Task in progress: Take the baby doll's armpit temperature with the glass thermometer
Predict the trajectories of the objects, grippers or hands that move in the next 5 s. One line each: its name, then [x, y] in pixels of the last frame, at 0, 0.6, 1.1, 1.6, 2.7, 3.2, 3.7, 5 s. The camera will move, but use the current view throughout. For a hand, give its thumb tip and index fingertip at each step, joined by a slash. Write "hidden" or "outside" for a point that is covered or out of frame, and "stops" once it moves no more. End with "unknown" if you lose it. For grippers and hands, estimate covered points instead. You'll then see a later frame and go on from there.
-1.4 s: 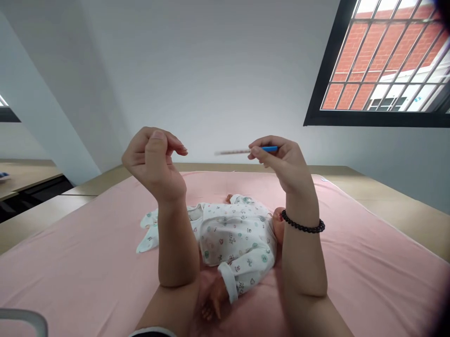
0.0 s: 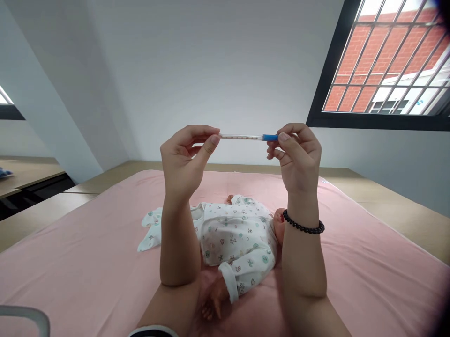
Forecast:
glass thermometer with blue cap: [247, 138] [249, 137] [248, 138] [247, 134] [244, 135] [245, 134] [247, 135] [274, 134]
left hand: [223, 139]/[216, 136] [223, 137]/[219, 136] [224, 135]/[218, 140] [226, 137]/[217, 132] [220, 135]/[216, 131] [223, 138]/[217, 130] [221, 133]/[217, 131] [244, 152]/[240, 138]
right hand: [279, 133]/[279, 136] [282, 131]/[284, 139] [282, 129]/[284, 144] [275, 135]/[280, 130] [275, 134]/[278, 137] [271, 138]/[277, 135] [276, 133]/[277, 138] [293, 142]/[294, 134]

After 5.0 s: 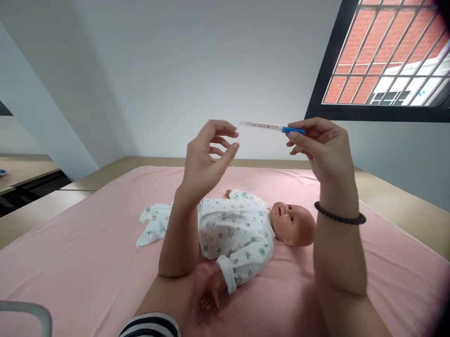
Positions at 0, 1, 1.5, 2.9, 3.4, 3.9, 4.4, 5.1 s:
glass thermometer with blue cap: [271, 127] [276, 198] stops
left hand: [240, 146]/[236, 131] [263, 213]/[260, 214] [258, 210]/[260, 210] [240, 213]/[240, 214] [237, 211]/[236, 215] [238, 203]/[236, 212] [239, 212]/[240, 217] [240, 213]/[238, 217]
right hand: [291, 135]/[292, 127] [276, 194]/[274, 191] [266, 208]/[261, 210] [260, 210]/[255, 219] [247, 211]/[247, 215] [244, 208]/[248, 214] [251, 211]/[245, 217] [247, 211]/[247, 217]

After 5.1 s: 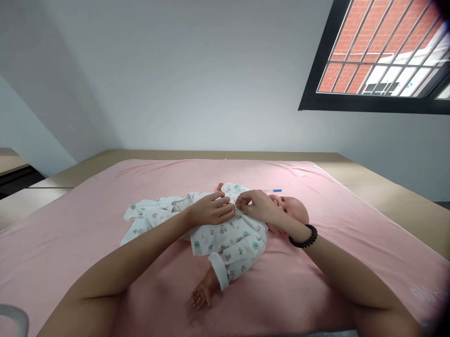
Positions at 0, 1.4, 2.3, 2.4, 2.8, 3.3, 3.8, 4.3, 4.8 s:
left hand: [233, 207]/[230, 212] [234, 216]/[230, 218] [218, 210]/[217, 210] [216, 211]/[214, 212] [207, 207]/[209, 213] [209, 203]/[205, 211] [208, 205]/[211, 210] [210, 203]/[214, 205] [216, 208]/[211, 220]
right hand: [239, 205]/[239, 211] [242, 208]/[240, 213] [243, 205]/[239, 208] [243, 205]/[238, 207] [228, 203]/[221, 206] [223, 209]/[220, 212] [222, 207]/[217, 210] [224, 206]/[220, 210] [225, 196]/[230, 204]

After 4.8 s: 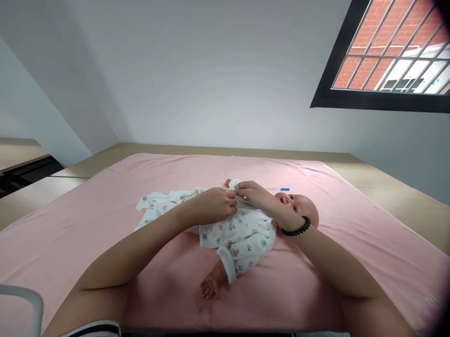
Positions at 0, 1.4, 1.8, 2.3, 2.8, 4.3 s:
glass thermometer with blue cap: [277, 190] [277, 190] [277, 190] [277, 190] [277, 190] [259, 188]
left hand: [225, 203]/[220, 214] [198, 259]/[204, 264] [209, 219]/[208, 217] [207, 207]/[205, 210] [211, 173]/[216, 177] [236, 183]/[232, 188]
right hand: [234, 191]/[238, 200] [283, 249]/[278, 252] [268, 205]/[268, 203] [269, 210]/[267, 211] [265, 178]/[257, 177] [270, 186]/[270, 186]

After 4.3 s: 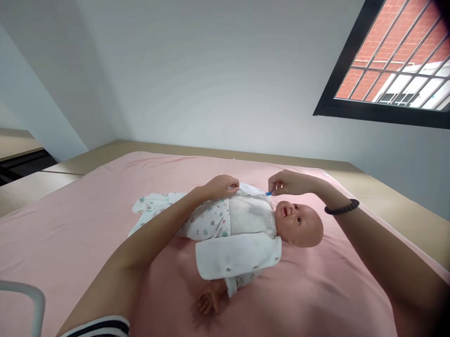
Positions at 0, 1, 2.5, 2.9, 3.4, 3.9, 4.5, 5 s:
left hand: [238, 189]/[234, 193] [235, 182]/[236, 183] [234, 189]/[234, 189] [234, 184]/[232, 184] [234, 184]/[224, 190] [234, 183]/[222, 190] [222, 179]/[210, 194] [224, 194]/[221, 198]
right hand: [273, 193]/[274, 193] [271, 194]/[268, 194] [261, 200]/[258, 199] [264, 200]/[258, 198] [254, 195]/[253, 192] [254, 194]/[257, 191] [245, 207]/[247, 207] [241, 215]/[231, 216]

